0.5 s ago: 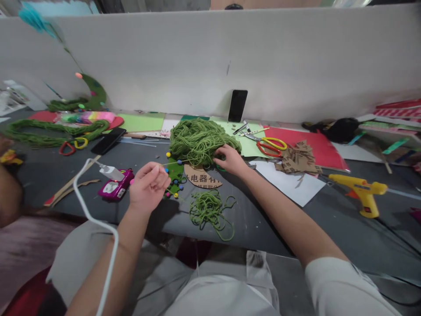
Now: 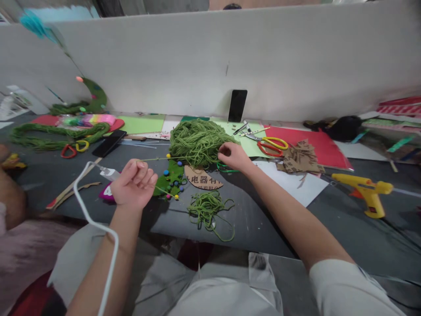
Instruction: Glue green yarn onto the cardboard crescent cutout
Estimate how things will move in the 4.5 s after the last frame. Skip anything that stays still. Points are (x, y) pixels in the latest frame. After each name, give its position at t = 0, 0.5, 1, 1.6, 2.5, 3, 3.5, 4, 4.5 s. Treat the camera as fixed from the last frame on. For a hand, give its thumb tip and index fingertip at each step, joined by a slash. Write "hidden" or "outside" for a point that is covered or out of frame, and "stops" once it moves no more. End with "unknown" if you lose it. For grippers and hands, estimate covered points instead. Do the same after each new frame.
loose green yarn strand: (207, 208) (206, 207) (204, 205) (206, 206) (204, 206) (203, 204) (193, 199) (204, 206) (204, 206)
left hand: (138, 162)/(140, 169) (121, 164)/(122, 170) (113, 166)/(117, 172) (186, 166)/(179, 172) (176, 163)/(179, 157) (186, 171)/(194, 178) (200, 167)/(202, 168) (205, 159)/(202, 160) (212, 155)/(207, 159)
right hand: (219, 156)/(219, 155) (214, 158)/(214, 155) (215, 151)/(213, 135) (202, 178)/(196, 171) (187, 191)/(187, 168) (194, 163)/(194, 171) (198, 225)/(200, 228) (191, 301)/(200, 307) (212, 309)/(226, 315)

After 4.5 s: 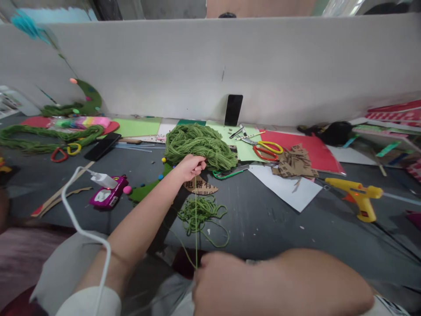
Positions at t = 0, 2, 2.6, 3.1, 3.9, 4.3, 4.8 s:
left hand: (208, 159)/(203, 164) (211, 293)/(224, 266) (207, 166)/(208, 170) (208, 162)/(207, 160) (201, 164)/(201, 164) (194, 168)/(187, 164) (188, 179)/(178, 178)
right hand: outside (205, 161)/(203, 158) (203, 160)/(202, 158) (205, 166)/(203, 157) (211, 153)/(206, 152) (202, 159)/(199, 150) (208, 154)/(209, 149)

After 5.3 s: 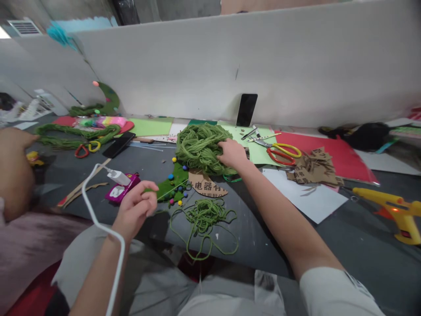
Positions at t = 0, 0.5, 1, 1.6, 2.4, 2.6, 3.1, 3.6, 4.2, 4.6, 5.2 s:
left hand: (154, 202)/(154, 193) (152, 200)/(155, 196) (141, 205)/(142, 201) (146, 203)/(148, 198) (169, 204)/(169, 202) (149, 216)/(152, 222) (132, 242)/(136, 252) (152, 224)/(150, 245) (139, 226)/(126, 250) (133, 230)/(121, 253) (135, 227)/(119, 252)
right hand: (218, 156)/(218, 148) (213, 159)/(209, 156) (205, 159)/(209, 151) (209, 159)/(204, 151) (207, 163)/(204, 157) (208, 162)/(206, 161) (209, 157)/(207, 158) (199, 166)/(203, 157) (208, 160)/(208, 154) (210, 159)/(209, 153) (207, 164)/(206, 157)

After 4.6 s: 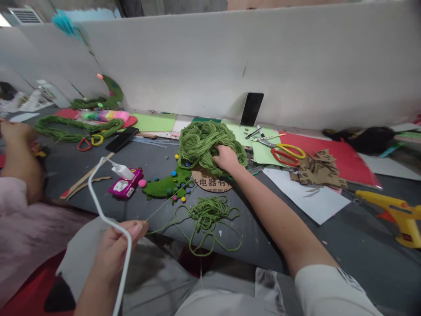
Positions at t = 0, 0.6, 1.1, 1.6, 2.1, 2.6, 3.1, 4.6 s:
left hand: (139, 223)/(127, 245) (141, 220)/(125, 244) (133, 223)/(119, 248) (135, 228)/(119, 253) (139, 225)/(123, 250) (161, 209)/(156, 212) (212, 165)/(212, 161) (207, 145)/(206, 153)
right hand: (214, 156)/(213, 150) (211, 161)/(210, 155) (210, 164)/(211, 158) (220, 155)/(216, 149) (222, 151)/(219, 144) unknown

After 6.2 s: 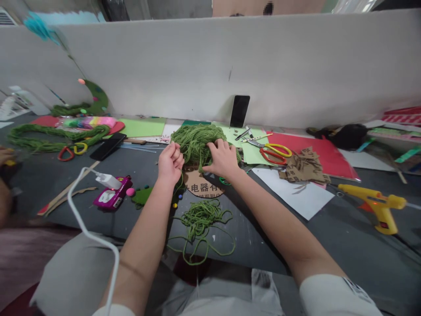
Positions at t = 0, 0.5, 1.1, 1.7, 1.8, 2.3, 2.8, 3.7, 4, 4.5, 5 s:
left hand: (175, 141)/(177, 148) (179, 143)/(179, 150) (193, 150)/(191, 159) (188, 163)/(183, 171) (181, 161)/(176, 169) (176, 153)/(169, 164) (185, 163)/(177, 169) (182, 160)/(173, 167) (193, 168)/(184, 174) (210, 185)/(199, 189) outside/(225, 298)
right hand: (204, 168)/(209, 145) (219, 155)/(211, 147) unknown

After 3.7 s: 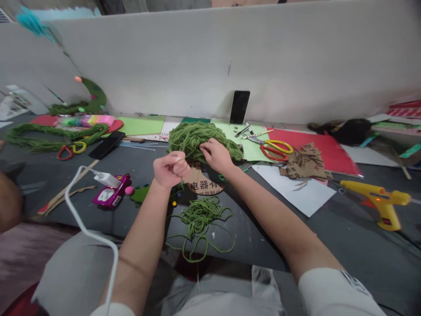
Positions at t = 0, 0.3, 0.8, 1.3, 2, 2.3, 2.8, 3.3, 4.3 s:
cardboard crescent cutout: (203, 183) (203, 183) (203, 183) (203, 183) (203, 183) (203, 183) (203, 183) (202, 188) (199, 194)
left hand: (180, 158)/(171, 165) (191, 165)/(183, 172) (209, 183)/(198, 187) outside/(222, 298) (200, 147)/(199, 161) (192, 147)/(195, 158) (192, 148)/(191, 152) (205, 151)/(198, 144) (211, 156)/(201, 147)
right hand: (201, 149)/(199, 150) (200, 156)/(195, 154) (200, 151)/(197, 151) (204, 150)/(200, 150) (203, 154)/(204, 157) (206, 161)/(210, 161) (218, 141)/(221, 143) (212, 142)/(215, 147) (215, 153)/(215, 154)

